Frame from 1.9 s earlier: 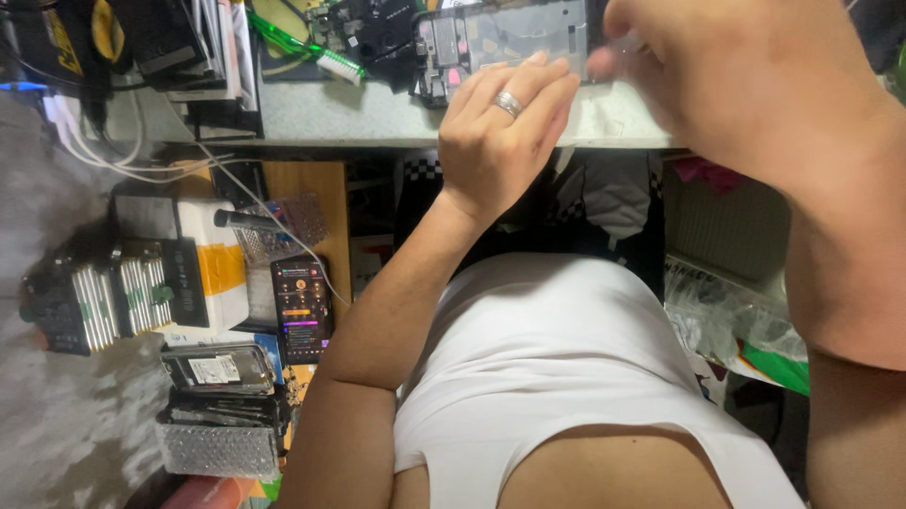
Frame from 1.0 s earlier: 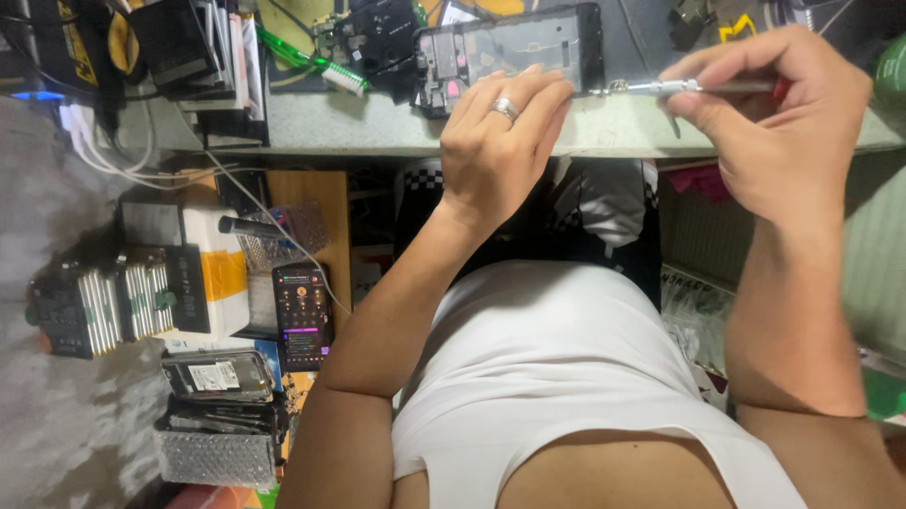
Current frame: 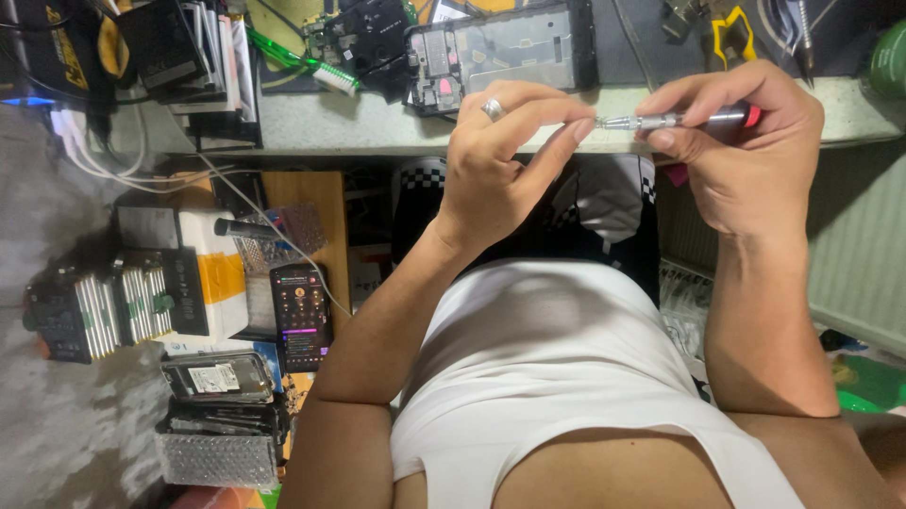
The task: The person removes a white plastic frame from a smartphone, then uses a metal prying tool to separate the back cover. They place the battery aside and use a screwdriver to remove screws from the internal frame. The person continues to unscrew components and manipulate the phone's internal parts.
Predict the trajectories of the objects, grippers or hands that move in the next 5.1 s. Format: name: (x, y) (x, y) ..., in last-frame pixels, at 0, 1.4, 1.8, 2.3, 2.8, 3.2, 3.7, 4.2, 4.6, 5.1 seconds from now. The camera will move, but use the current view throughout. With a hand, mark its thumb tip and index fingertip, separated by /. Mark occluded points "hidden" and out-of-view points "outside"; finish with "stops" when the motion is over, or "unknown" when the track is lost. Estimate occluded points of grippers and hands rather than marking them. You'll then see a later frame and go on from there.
opened smartphone chassis: (501, 55) (505, 56) (505, 59) (507, 58) (501, 56) (501, 56) (501, 56) (501, 56) (504, 74) (512, 85)
silver screwdriver with red cap: (677, 120) (684, 80) (689, 68) (684, 86) (698, 97) (700, 82) (693, 87) (699, 86) (708, 69) (703, 36)
black plastic cover with orange flex cable: (582, 42) (588, 41) (592, 43) (617, 42) (581, 41) (582, 54) (562, 52) (557, 23) (554, 3) (554, 3)
left hand: (582, 129)/(582, 117) (596, 90)/(573, 44) (597, 92)/(580, 42) (593, 81)/(584, 61) (538, 82)/(538, 88) (528, 98)/(536, 81) (527, 89)/(539, 71) (476, 2)/outside (542, 101)/(515, 43) (545, 142)/(519, 67)
right hand: (656, 129)/(698, 116) (676, 84)/(706, 86) (688, 81)/(708, 79) (682, 93)/(700, 92) (686, 93)/(721, 100) (696, 86)/(732, 89) (694, 88)/(731, 90) (695, 86)/(732, 90) (703, 88)/(743, 76) (718, 45)/(739, 17)

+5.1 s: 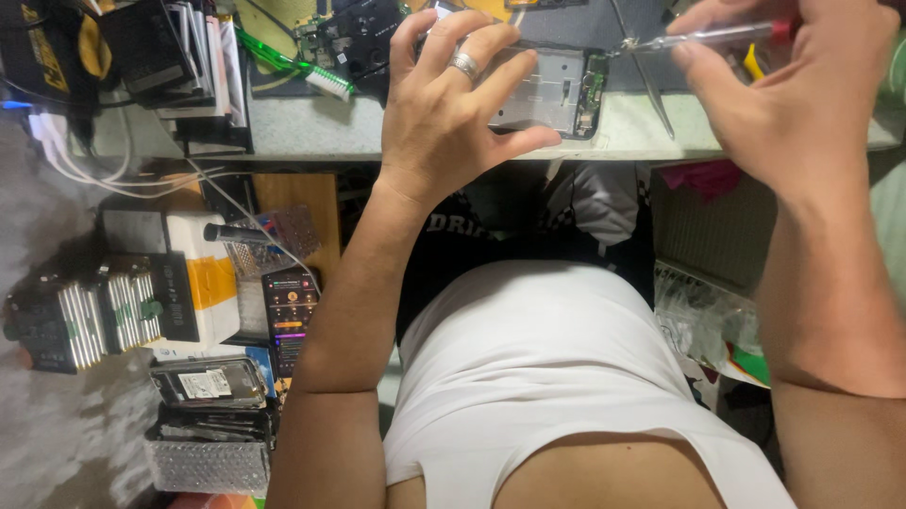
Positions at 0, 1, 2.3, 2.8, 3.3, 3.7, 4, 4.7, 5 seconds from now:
silver screwdriver with red cap: (705, 37) (617, 34) hidden hidden hidden (615, 32) (695, 21) (686, 100) (679, 113)
left hand: (545, 143)/(519, 67) (544, 140)/(517, 61) (545, 138)/(518, 65) (548, 138)/(515, 64) (548, 136)/(515, 64) (546, 137)/(515, 62) (548, 136)/(513, 59) (573, 96)/(579, 87) (592, 119)/(598, 98)
right hand: (719, 46)/(741, 18) (661, 34)/(677, 12) unknown

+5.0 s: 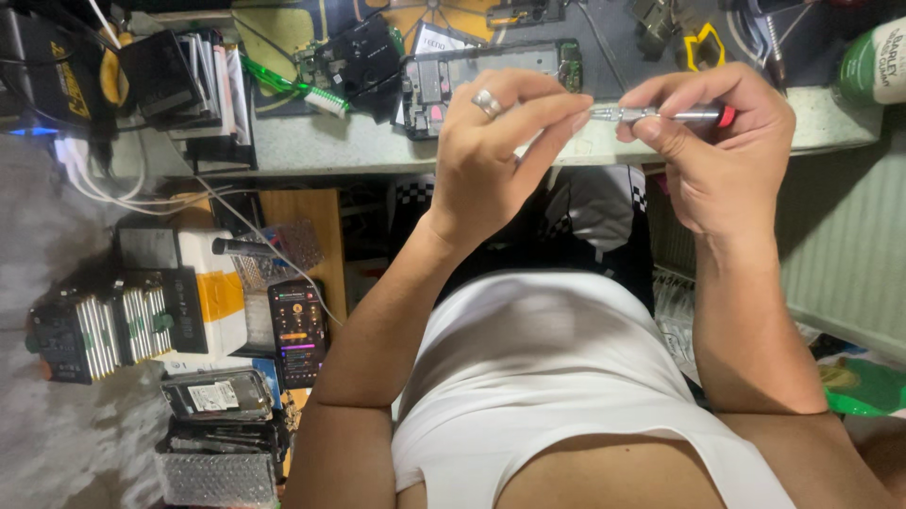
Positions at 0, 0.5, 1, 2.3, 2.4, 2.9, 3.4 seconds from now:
opened smartphone chassis: (491, 83) (491, 83) (491, 83) (510, 82) (515, 92) (525, 113) (536, 125)
silver screwdriver with red cap: (660, 115) (673, 102) (685, 88) (656, 43) (658, 35) (678, 35) (670, 39)
left hand: (575, 123)/(579, 103) (543, 202)/(518, 188) (432, 170)/(412, 157) (531, 130)/(531, 79) (536, 137)/(533, 86) (552, 159)/(541, 104) (558, 166)/(545, 119)
right hand: (640, 121)/(673, 104) (662, 104)/(696, 91) (681, 92)/(715, 81) (654, 53)/(688, 24) (655, 49)/(688, 15) (676, 58)/(709, 25) (665, 64)/(706, 26)

